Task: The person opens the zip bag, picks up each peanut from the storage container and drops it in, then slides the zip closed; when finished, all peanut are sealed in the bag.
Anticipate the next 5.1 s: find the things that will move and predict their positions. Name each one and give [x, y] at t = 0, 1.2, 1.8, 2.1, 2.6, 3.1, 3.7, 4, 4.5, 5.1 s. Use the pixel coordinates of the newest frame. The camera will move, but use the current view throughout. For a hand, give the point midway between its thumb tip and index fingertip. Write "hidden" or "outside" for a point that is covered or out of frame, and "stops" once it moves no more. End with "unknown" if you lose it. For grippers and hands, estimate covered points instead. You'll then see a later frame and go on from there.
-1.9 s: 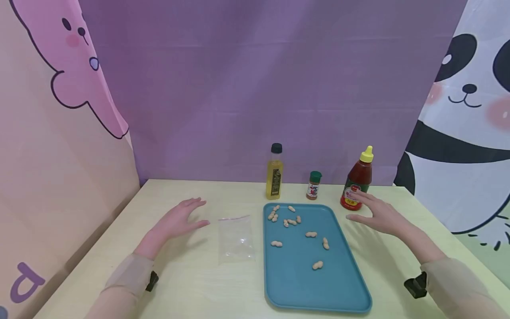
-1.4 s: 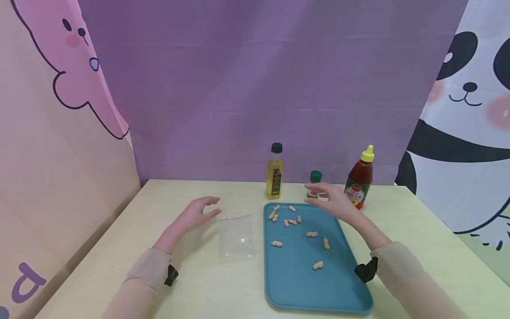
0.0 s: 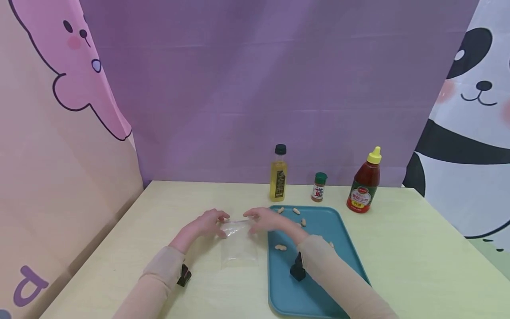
clear plastic zip bag: [239, 243] [233, 234] [239, 233] [242, 231] [246, 222] [248, 219] [248, 219] [248, 224] [249, 221] [250, 214]
left hand: [239, 224] [246, 205] [256, 213] [258, 213] [257, 213] [252, 214] [251, 216] [247, 215] [250, 214] [252, 212]
right hand: [255, 221] [259, 215] [261, 218] [262, 217] [261, 215] [266, 214] [266, 221] [268, 220] [267, 216] [267, 211]

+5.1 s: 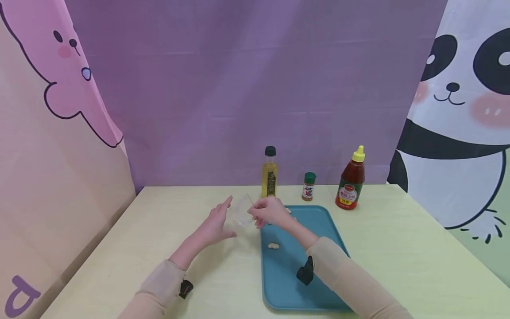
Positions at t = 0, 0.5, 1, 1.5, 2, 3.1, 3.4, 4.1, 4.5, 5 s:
left hand: [245, 212] [256, 211] [258, 212] stops
right hand: [259, 211] [258, 212] [258, 214] [260, 214] [261, 215] [296, 210] [311, 216] [327, 238] [328, 243] [325, 242]

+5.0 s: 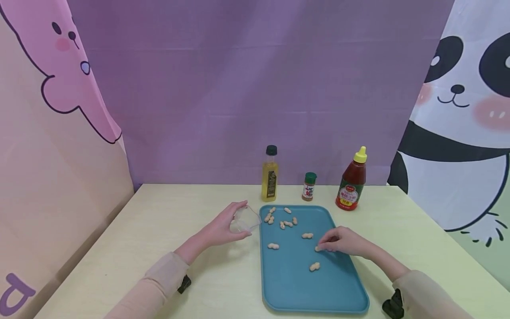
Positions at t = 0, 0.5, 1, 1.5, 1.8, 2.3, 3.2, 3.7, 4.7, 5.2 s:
peanut in shell: [319, 248] [319, 250] [314, 232] [290, 219] [272, 215] [257, 218] hidden hidden hidden hidden
right hand: [325, 243] [326, 245] [321, 230] [300, 218] [282, 214] [266, 216] [268, 215] [287, 223] [317, 254] [322, 263]

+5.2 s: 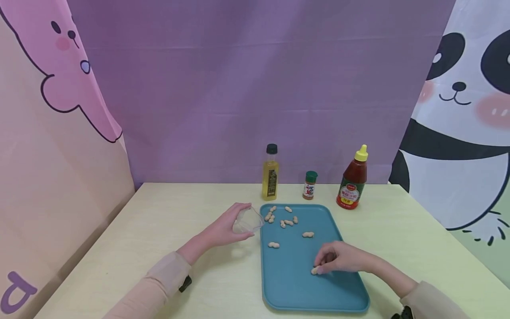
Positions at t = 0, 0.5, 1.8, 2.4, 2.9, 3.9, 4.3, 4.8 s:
peanut in shell: [316, 270] [316, 266] [276, 224] [259, 221] hidden hidden hidden hidden
right hand: [323, 262] [323, 260] [285, 222] [269, 218] [268, 217] [304, 216] [313, 222] [316, 231]

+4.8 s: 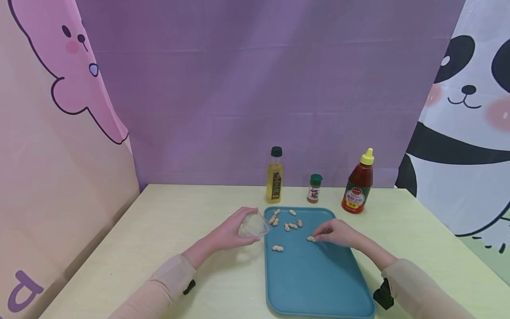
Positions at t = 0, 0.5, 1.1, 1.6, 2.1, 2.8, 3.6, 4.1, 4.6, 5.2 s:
peanut in shell: [312, 238] [311, 241] [314, 243] [308, 234] [287, 224] [264, 225] hidden hidden hidden hidden
right hand: [320, 235] [319, 238] [323, 241] [317, 231] [297, 223] [275, 223] [281, 220] [285, 232] [286, 240] [286, 246]

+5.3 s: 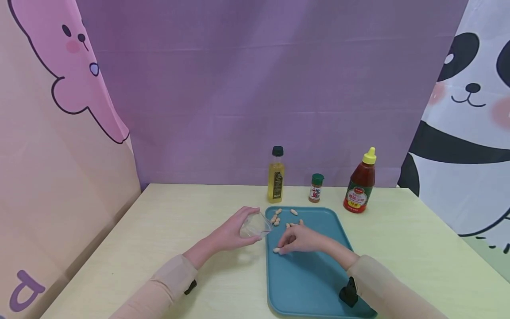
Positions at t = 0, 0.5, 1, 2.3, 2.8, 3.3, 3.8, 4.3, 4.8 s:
peanut in shell: [277, 251] [279, 247] [281, 235] hidden hidden hidden hidden hidden hidden
right hand: [288, 246] [289, 244] [291, 233] [276, 223] [281, 218] [295, 210] [303, 209] [305, 214] [307, 219]

